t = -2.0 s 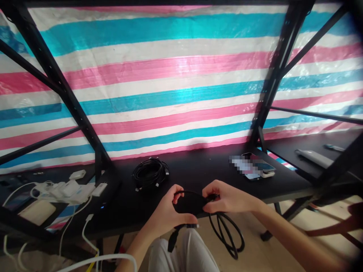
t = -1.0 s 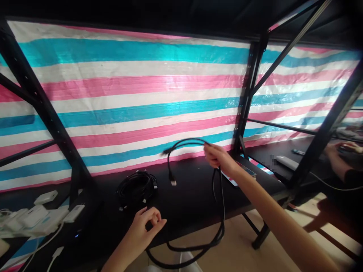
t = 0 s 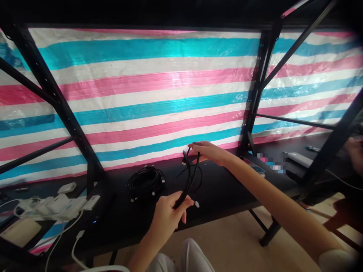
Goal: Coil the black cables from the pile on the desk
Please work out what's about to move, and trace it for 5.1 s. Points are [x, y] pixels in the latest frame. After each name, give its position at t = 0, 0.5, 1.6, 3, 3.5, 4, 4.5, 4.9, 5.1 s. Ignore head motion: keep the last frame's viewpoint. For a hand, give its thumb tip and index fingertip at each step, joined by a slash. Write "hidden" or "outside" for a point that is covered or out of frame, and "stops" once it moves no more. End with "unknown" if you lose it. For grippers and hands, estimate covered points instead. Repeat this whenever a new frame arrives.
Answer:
black cable with plugs: [190, 178] [172, 176] [165, 147] [182, 152] [172, 156] [177, 150] [170, 156] [176, 160] [155, 163]
left hand: [192, 197]/[193, 209] [114, 163]/[118, 165] [149, 110]/[150, 99] [125, 169]/[144, 176] [151, 168]/[160, 161] [161, 162]/[166, 165] [190, 183]/[184, 166] [181, 178]/[180, 189] [178, 169]/[178, 181]
right hand: [190, 150]/[188, 148] [218, 146]/[212, 143] [164, 171]/[151, 189] [193, 116]/[193, 128] [180, 126]/[183, 135] [191, 146]/[193, 152] [184, 138]/[182, 146] [194, 136]/[192, 133] [182, 160]/[183, 152]

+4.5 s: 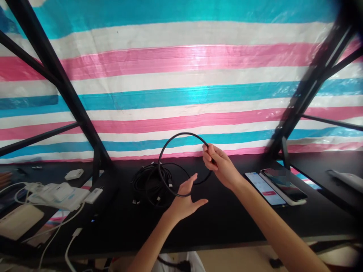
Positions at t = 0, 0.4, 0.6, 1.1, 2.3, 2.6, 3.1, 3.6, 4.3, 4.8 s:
black cable with plugs: [183, 162] [190, 168] [163, 165] [168, 188] [170, 187] [179, 194] [184, 196] [192, 175] [201, 196] [197, 187]
left hand: [205, 199]/[199, 175] [193, 189]/[191, 202] [191, 179]/[190, 194] [185, 161]/[188, 168] [146, 181]/[151, 175] [144, 182]/[152, 183] [142, 199]/[171, 194] [179, 199]/[170, 191] [200, 234]/[200, 211] [184, 196]/[156, 175]
right hand: [209, 145]/[203, 153] [221, 141]/[218, 134] [199, 171]/[200, 157] [183, 185]/[181, 192] [192, 187]/[194, 192] [189, 195]/[192, 198] [224, 179]/[214, 181] [204, 190]/[205, 188] [213, 195]/[212, 192] [217, 186]/[207, 182]

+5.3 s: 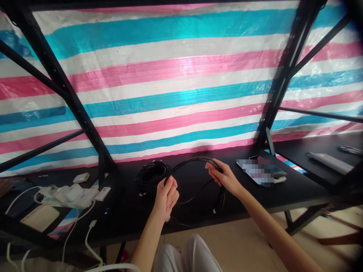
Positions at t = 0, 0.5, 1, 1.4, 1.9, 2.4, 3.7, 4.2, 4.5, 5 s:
black cable with plugs: [194, 178] [193, 191] [193, 195] [189, 188] [192, 182] [197, 186] [190, 193] [195, 208] [196, 210] [192, 220]
left hand: [174, 177]/[178, 189] [172, 179]/[175, 194] [177, 193]/[171, 170] [170, 172]/[169, 172] [162, 178]/[165, 191] [181, 199]/[166, 217] [157, 185]/[166, 205] [183, 199]/[179, 196] [183, 200]/[165, 223] [172, 191]/[155, 213]
right hand: [208, 169]/[206, 172] [206, 177]/[199, 174] [208, 177]/[199, 160] [206, 168]/[201, 171] [209, 163]/[208, 166] [221, 164]/[225, 174] [206, 178]/[199, 180] [205, 200]/[210, 206] [212, 203]/[205, 198] [213, 231]/[198, 193]

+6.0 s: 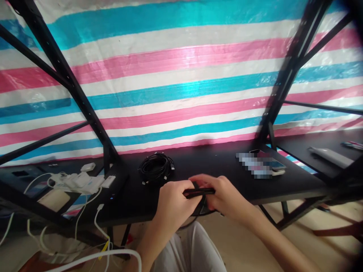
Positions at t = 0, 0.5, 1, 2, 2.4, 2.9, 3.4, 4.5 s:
black cable with plugs: [196, 196] [209, 179] [205, 192] [203, 186] [200, 192] [207, 193] [212, 191] [206, 185]
left hand: [197, 193]/[194, 202] [192, 200]/[186, 203] [171, 192]/[171, 196] [162, 189]/[162, 184] [170, 190]/[171, 186] [183, 202]/[179, 191] [190, 209]/[189, 195] [156, 191]/[155, 178]
right hand: [208, 195]/[189, 179] [232, 164]/[232, 159] [239, 170]/[225, 163] [234, 170]/[232, 174] [231, 167]/[224, 173] [234, 169]/[227, 171] [245, 174]/[244, 177] [253, 167]/[255, 169]

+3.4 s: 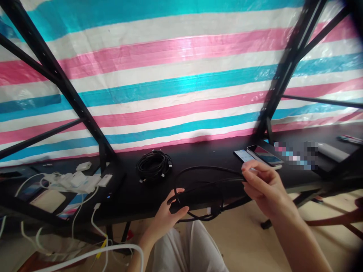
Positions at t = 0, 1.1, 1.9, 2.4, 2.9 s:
black cable with plugs: [209, 189] [203, 183] [201, 181] [201, 196] [199, 194]
left hand: [187, 207]/[186, 193] [152, 190]/[151, 177] [157, 186]/[160, 200] [177, 194]/[173, 185] [184, 186]/[187, 190]
right hand: [242, 171]/[241, 174] [250, 163]/[252, 166] [238, 172]/[245, 174] [226, 175]/[227, 178] [215, 170]/[217, 177]

